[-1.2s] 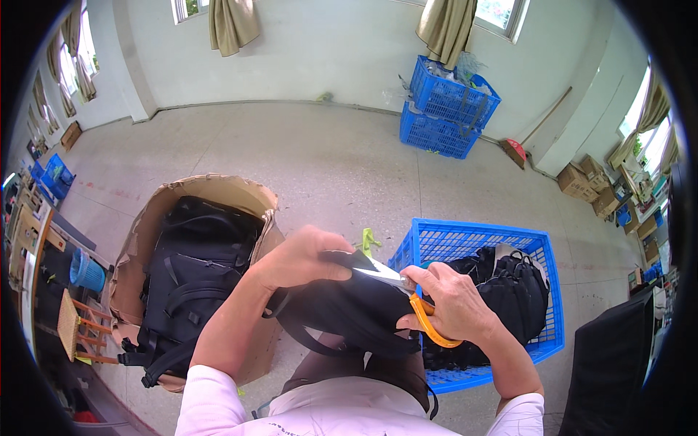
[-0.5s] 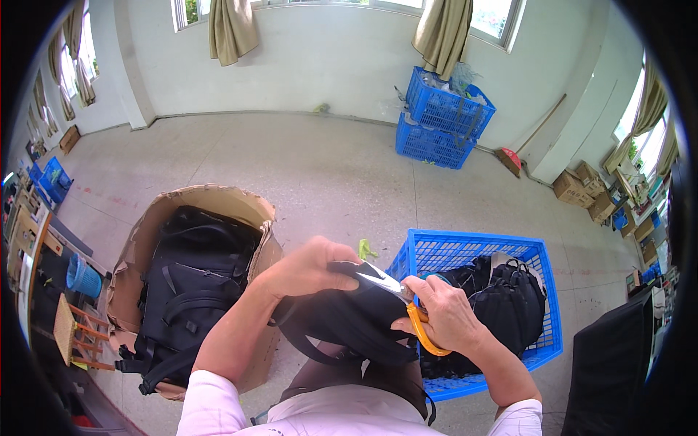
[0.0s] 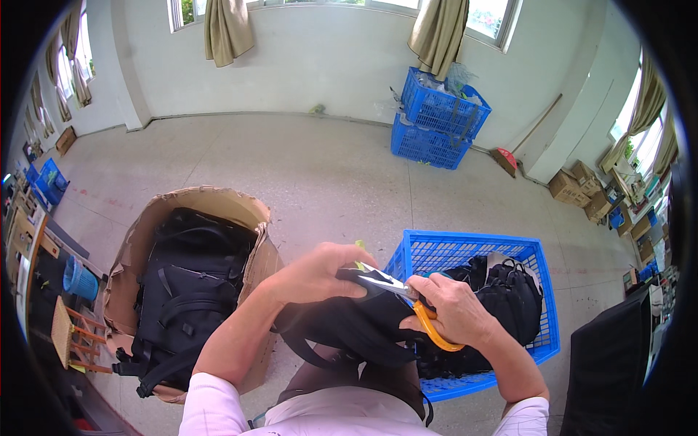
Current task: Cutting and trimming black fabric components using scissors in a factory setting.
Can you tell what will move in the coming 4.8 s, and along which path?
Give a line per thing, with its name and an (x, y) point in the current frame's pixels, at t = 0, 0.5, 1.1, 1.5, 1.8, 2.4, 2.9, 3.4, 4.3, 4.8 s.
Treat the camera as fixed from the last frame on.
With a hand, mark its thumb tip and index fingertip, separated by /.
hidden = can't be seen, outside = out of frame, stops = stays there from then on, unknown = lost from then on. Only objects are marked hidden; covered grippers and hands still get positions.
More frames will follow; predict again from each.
scissors with orange and teal handles: (412, 295) (428, 298) (361, 287) (439, 269) (431, 349) (438, 332) (433, 329) (429, 328) (431, 331) (415, 311)
black fabric backpack panel: (349, 322) (360, 328) (347, 320) (333, 258) (354, 304) (362, 343) (358, 344) (358, 343) stops
left hand: (361, 295)/(373, 271) (374, 303)/(379, 235) (335, 289)/(344, 255) (234, 218)/(240, 198) (330, 270)/(333, 248) (376, 325)/(381, 307) (375, 324)/(380, 305) (375, 327)/(372, 310) (376, 332)/(381, 267) (350, 326)/(363, 290)
right hand: (402, 325)/(414, 291) (417, 325)/(425, 292) (362, 305)/(364, 269) (402, 288)/(435, 247) (408, 360)/(419, 334) (424, 358)/(439, 326) (423, 348)/(435, 322) (419, 347)/(430, 321) (422, 348)/(434, 325) (396, 335)/(398, 306)

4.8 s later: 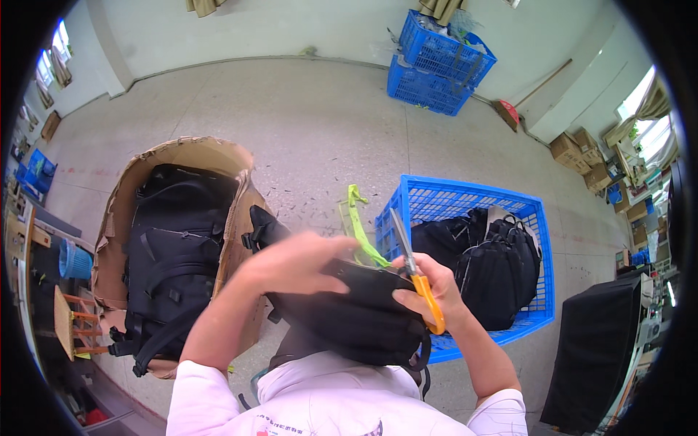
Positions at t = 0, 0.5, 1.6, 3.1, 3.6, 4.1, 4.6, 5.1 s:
scissors with orange and teal handles: (414, 272) (439, 293) (429, 295) (425, 279) (414, 295) (407, 293) (376, 287) (337, 303)
black fabric backpack panel: (344, 307) (340, 305) (337, 308) (333, 311) (330, 316) (322, 316) (322, 326) (325, 336)
left hand: (340, 289)/(354, 246) (261, 253)/(257, 237) (258, 258)/(255, 244) (258, 268)/(253, 255) (257, 274)/(252, 260) (257, 276)/(252, 262) (271, 295)/(264, 278) (293, 317)/(276, 294)
right hand: (393, 300)/(395, 265) (419, 319)/(421, 284) (423, 329)/(435, 293) (419, 327)/(425, 270) (410, 335)/(415, 288) (402, 326)/(410, 291) (369, 331)/(366, 274) (338, 348)/(330, 296)

